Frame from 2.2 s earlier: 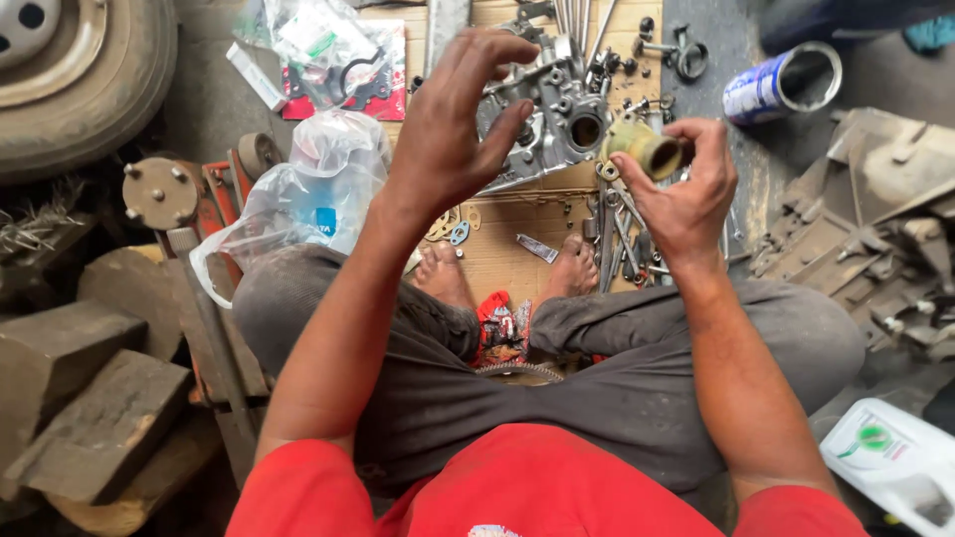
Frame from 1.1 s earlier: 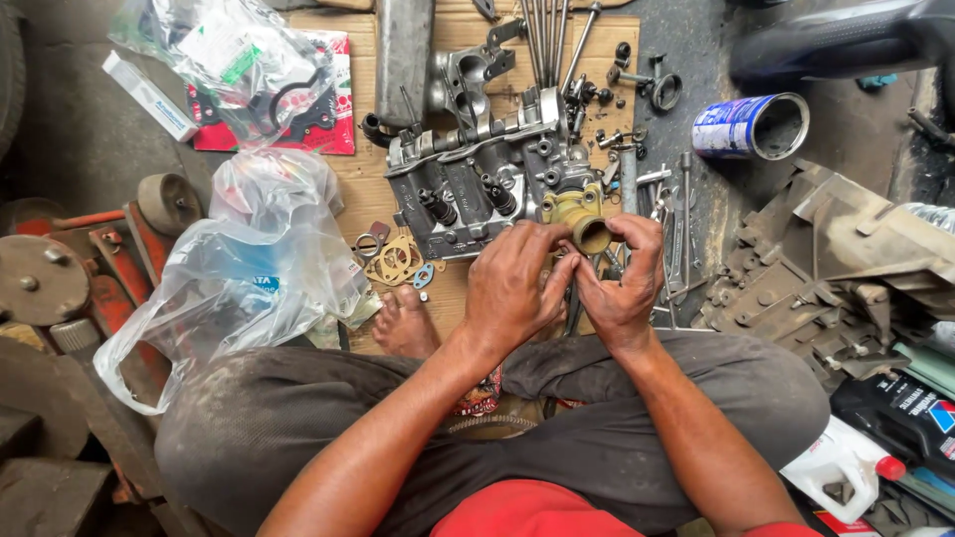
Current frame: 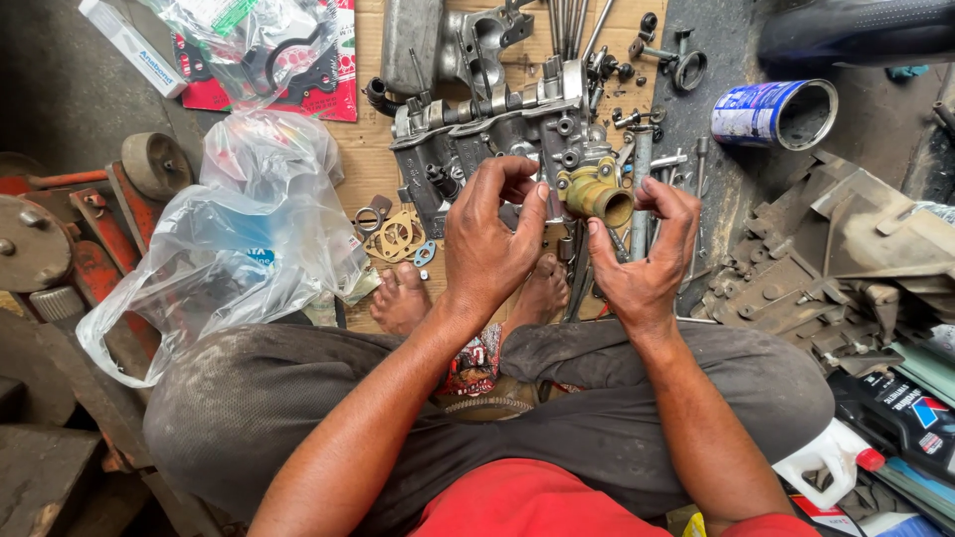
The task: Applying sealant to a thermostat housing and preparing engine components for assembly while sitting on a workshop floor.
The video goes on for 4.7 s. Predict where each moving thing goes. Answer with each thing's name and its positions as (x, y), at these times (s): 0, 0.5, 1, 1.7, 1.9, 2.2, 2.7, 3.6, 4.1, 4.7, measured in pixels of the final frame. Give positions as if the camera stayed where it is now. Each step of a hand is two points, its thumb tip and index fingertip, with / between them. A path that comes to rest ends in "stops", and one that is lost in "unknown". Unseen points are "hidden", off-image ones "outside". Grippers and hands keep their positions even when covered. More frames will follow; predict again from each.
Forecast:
brass-coloured thermostat housing: (600, 195) (603, 193) (628, 206) stops
small sealant tube: (516, 281) (516, 281) (524, 282) (498, 256) (502, 254) (506, 256) (511, 255) (504, 253) (503, 251) (491, 259)
left hand: (540, 188)/(529, 171) (534, 183)/(523, 166) (506, 163)/(492, 167) (463, 263)/(451, 260) (433, 264)/(435, 261) (430, 257)/(430, 251) (461, 253)/(457, 243) (491, 242)/(487, 242) (488, 244)/(475, 244) (485, 251)/(475, 251)
right hand: (595, 222)/(646, 183) (602, 218)/(655, 181) (535, 308)/(537, 281) (497, 280)/(508, 265) (499, 269)/(513, 240) (501, 266)/(509, 249) (509, 270)/(511, 253) (503, 266)/(507, 252) (503, 263)/(506, 249) (497, 264)/(489, 258)

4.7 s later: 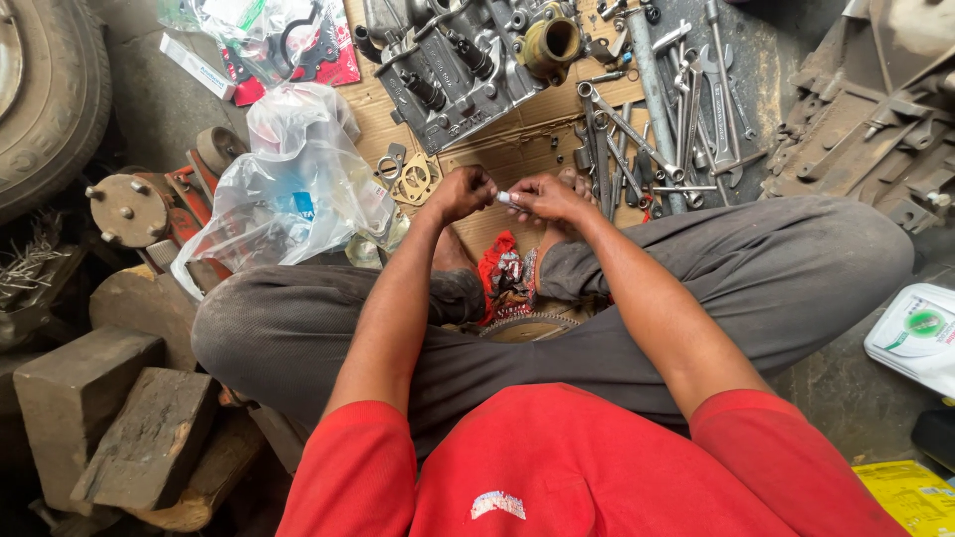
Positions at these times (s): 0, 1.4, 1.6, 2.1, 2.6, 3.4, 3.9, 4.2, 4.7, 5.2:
small metal bolt: hidden hidden hidden (507, 137) (466, 68) hidden hidden hidden (510, 44) (516, 39)
small metal bolt: hidden hidden hidden hidden hidden hidden hidden hidden (602, 53) outside
left hand: (496, 185)/(489, 189) (532, 165)/(532, 145) (520, 190)/(523, 182) (499, 136)/(513, 126) (468, 71)/(466, 59) (510, 48)/(506, 37) (503, 58)/(514, 44) (508, 60)/(509, 41) (510, 57)/(509, 42) (515, 46)/(525, 29)
right hand: (514, 199)/(508, 197) (532, 84)/(554, 87) (529, 75)/(554, 77) (543, 76)/(562, 73) (539, 78)/(559, 76) (542, 85)/(564, 67) (568, 118)/(572, 110) (544, 144)/(550, 136) (604, 52)/(606, 43) outside

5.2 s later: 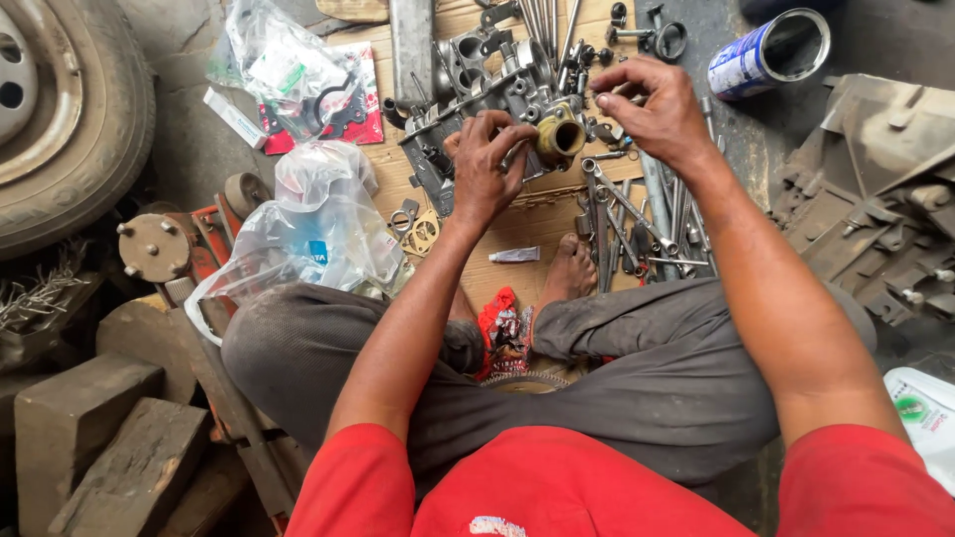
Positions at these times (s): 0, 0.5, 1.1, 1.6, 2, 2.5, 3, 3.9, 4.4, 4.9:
small metal bolt: (594, 95) (577, 111) (558, 129) (559, 128) (558, 128) (558, 131) (557, 128) stops
left hand: (526, 145)/(536, 134) (535, 153)/(525, 134) (528, 158)/(534, 141) (535, 155)/(526, 138) (532, 153)/(527, 138) (530, 156)/(527, 145) (524, 161)/(549, 131) (519, 167)/(548, 126) (519, 167)/(549, 123) (518, 169)/(537, 113)
right hand: (602, 100)/(599, 89) (566, 128)/(554, 114) (570, 135)/(554, 120) (567, 136)/(558, 119) (567, 132)/(555, 120) (566, 135)/(562, 120) stops

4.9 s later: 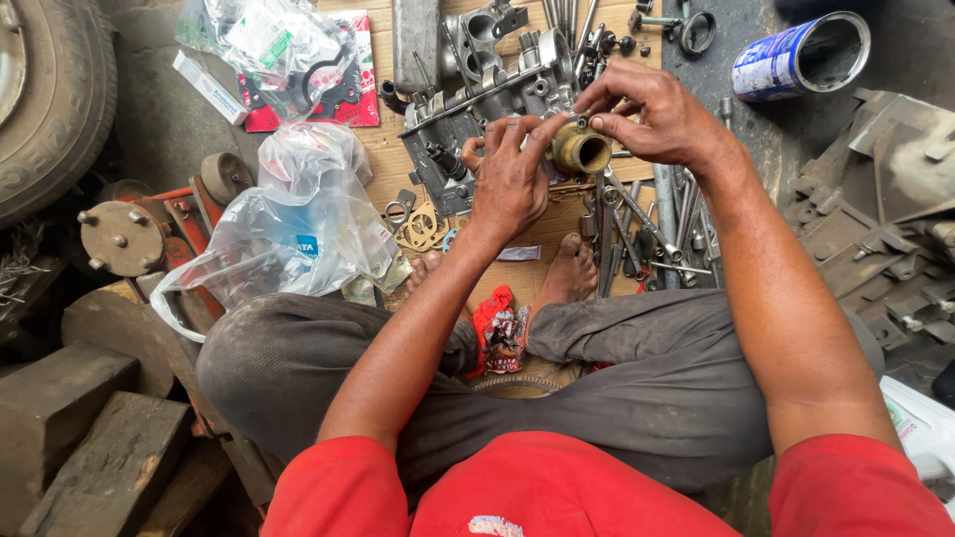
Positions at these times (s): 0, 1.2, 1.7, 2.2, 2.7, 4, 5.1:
red patterned rag: (500, 330) (500, 330) (500, 330) (500, 330) (500, 330) (502, 349) (524, 293)
small metal bolt: hidden (556, 127) (555, 127) (553, 127) (545, 148) hidden hidden
left hand: (530, 166)/(559, 108) (556, 142)/(551, 116) (546, 139)/(556, 129) (549, 141)/(555, 130) (549, 156)/(546, 139) (519, 334)/(509, 318) (517, 271)/(517, 235)
right hand: (587, 126)/(588, 113) (592, 117)/(588, 107) (588, 117)/(587, 107) (630, 104)/(634, 103) (576, 172)/(594, 173) (579, 156)/(595, 163) (534, 291)/(529, 263)

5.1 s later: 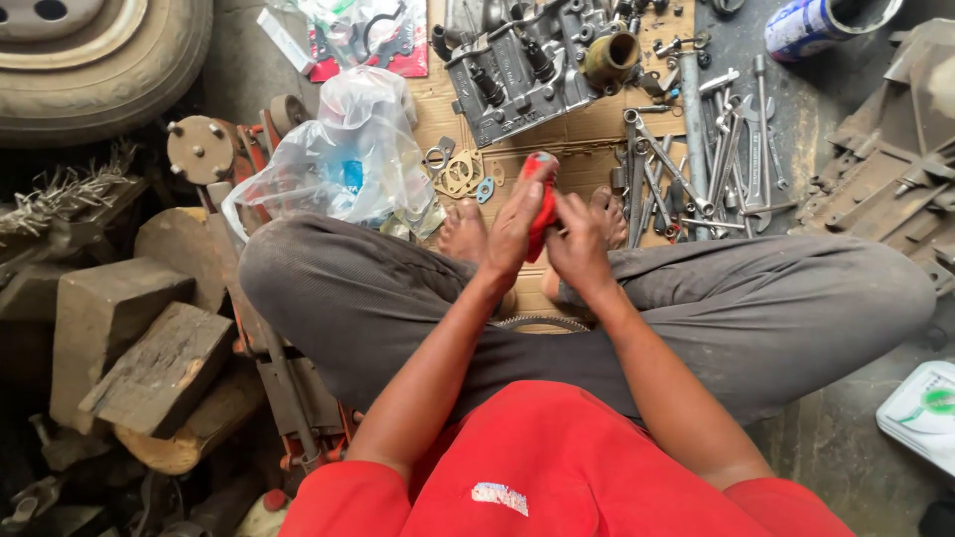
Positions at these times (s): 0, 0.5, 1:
red patterned rag: (540, 206) (505, 202) (555, 213)
left hand: (534, 185)/(535, 157) (501, 156)/(520, 160) (547, 187)/(536, 185)
right hand: (553, 223)/(548, 192) (520, 248)/(516, 224) (568, 219)/(578, 198)

